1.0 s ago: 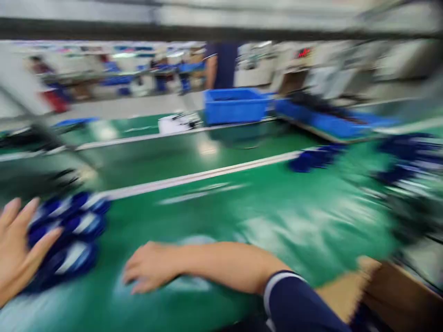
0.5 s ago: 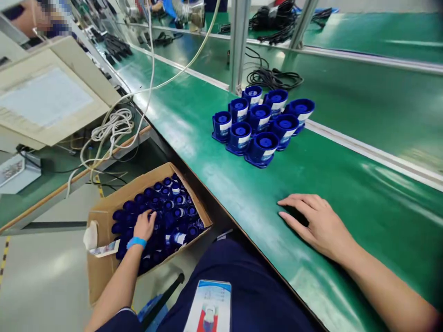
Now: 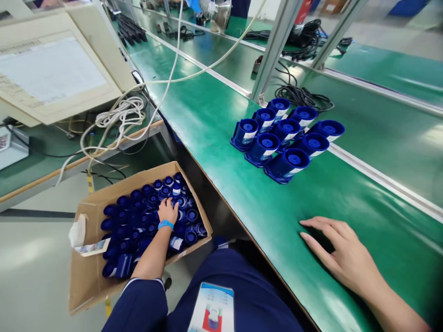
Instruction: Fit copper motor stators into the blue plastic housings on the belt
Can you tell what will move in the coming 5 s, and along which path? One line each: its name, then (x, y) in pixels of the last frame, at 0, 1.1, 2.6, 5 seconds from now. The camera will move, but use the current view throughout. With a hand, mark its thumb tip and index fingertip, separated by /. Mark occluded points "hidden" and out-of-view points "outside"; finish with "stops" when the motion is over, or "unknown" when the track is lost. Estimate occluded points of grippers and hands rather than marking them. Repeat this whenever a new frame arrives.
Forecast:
blue plastic housing: hidden (164, 188) (223, 139) (228, 135)
left hand: (177, 204)/(171, 198) (171, 193)/(166, 174) (176, 250)/(179, 237) (240, 164)/(229, 126)
right hand: (304, 236)/(303, 223) (303, 232)/(301, 220) (304, 233)/(303, 221) (268, 197)/(286, 162)

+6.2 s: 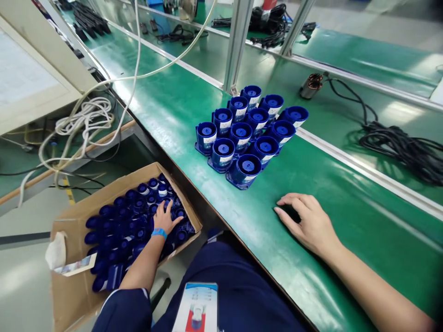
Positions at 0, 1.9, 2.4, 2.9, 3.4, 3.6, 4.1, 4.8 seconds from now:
blue plastic housing: hidden (368, 246) (405, 230) (408, 201) (420, 184) (420, 184) (383, 172) (338, 120)
blue plastic housing: hidden (276, 190) (387, 200) (356, 185) (375, 186) (375, 186) (375, 186) (330, 141)
blue plastic housing: hidden hidden (320, 207) (309, 199) (307, 197) (308, 196) (301, 191) (283, 158)
blue plastic housing: hidden (248, 239) (331, 232) (329, 233) (336, 235) (289, 241) (278, 220) (270, 183)
left hand: (179, 215)/(171, 203) (270, 247)/(301, 225) (365, 225)/(382, 188) (354, 186)/(340, 178) (320, 194)/(361, 169) (329, 195)/(350, 170) (285, 230)/(335, 214) (270, 186)/(302, 166)
right hand: (276, 209)/(279, 204) outside (416, 212)/(393, 196) (403, 205)/(387, 179) (378, 264)/(380, 217) (305, 270)/(308, 226) (321, 207)/(383, 169) (303, 159)/(342, 120)

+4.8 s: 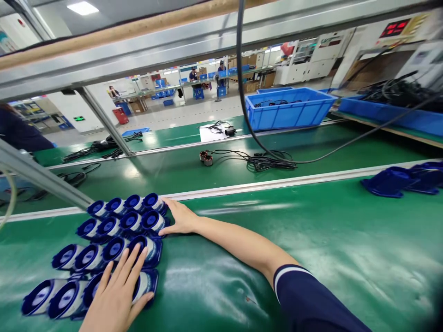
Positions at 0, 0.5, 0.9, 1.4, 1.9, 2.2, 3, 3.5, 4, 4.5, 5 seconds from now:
pair of copper stators with black cords: (206, 158) (206, 158) (214, 157) (218, 197) (221, 250) (219, 254) (223, 259) (219, 258) (218, 257) (219, 257) (226, 256)
left hand: (147, 286)/(146, 255) (211, 176)/(206, 163) (222, 160)/(219, 158) (218, 207)/(219, 204) (228, 270)/(227, 268) (234, 281)/(226, 267) (232, 272)/(227, 264) (231, 271)/(226, 262) (230, 273)/(225, 263) (230, 273)/(226, 264) (231, 277)/(227, 266)
right hand: (160, 234)/(160, 197) (257, 166)/(253, 156) (288, 164)/(291, 159) outside/(427, 211) (420, 244)/(426, 243) (421, 255)/(440, 234) (231, 225)/(235, 232) (245, 217)/(241, 223) (239, 244)/(242, 249) (244, 239)/(240, 249) (248, 246)/(243, 256)

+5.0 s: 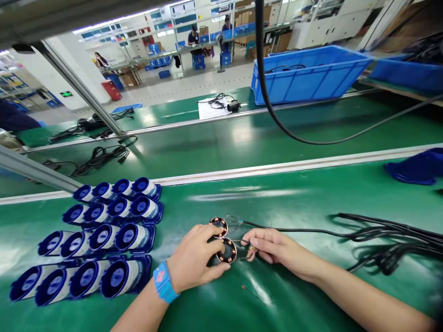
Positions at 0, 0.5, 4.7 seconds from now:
pair of copper stators with black cords: (222, 241) (219, 239) (226, 231)
left hand: (226, 267)/(222, 256) (218, 259)/(219, 254) unknown
right hand: (246, 238)/(240, 245) (264, 228)/(259, 217) (258, 213)/(251, 206)

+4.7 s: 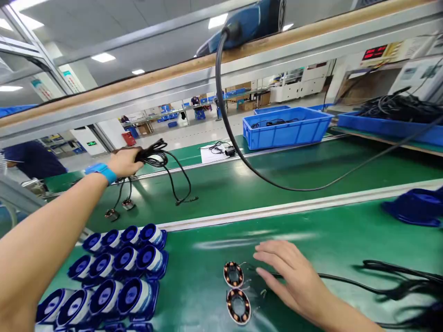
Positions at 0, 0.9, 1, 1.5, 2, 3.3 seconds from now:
pair of copper stators with black cords: hidden (162, 211) (164, 209) (173, 207) (213, 210) (240, 242)
right hand: (264, 266)/(257, 258) (284, 225)/(266, 209) (291, 228)/(271, 211) (316, 221)/(290, 208) unknown

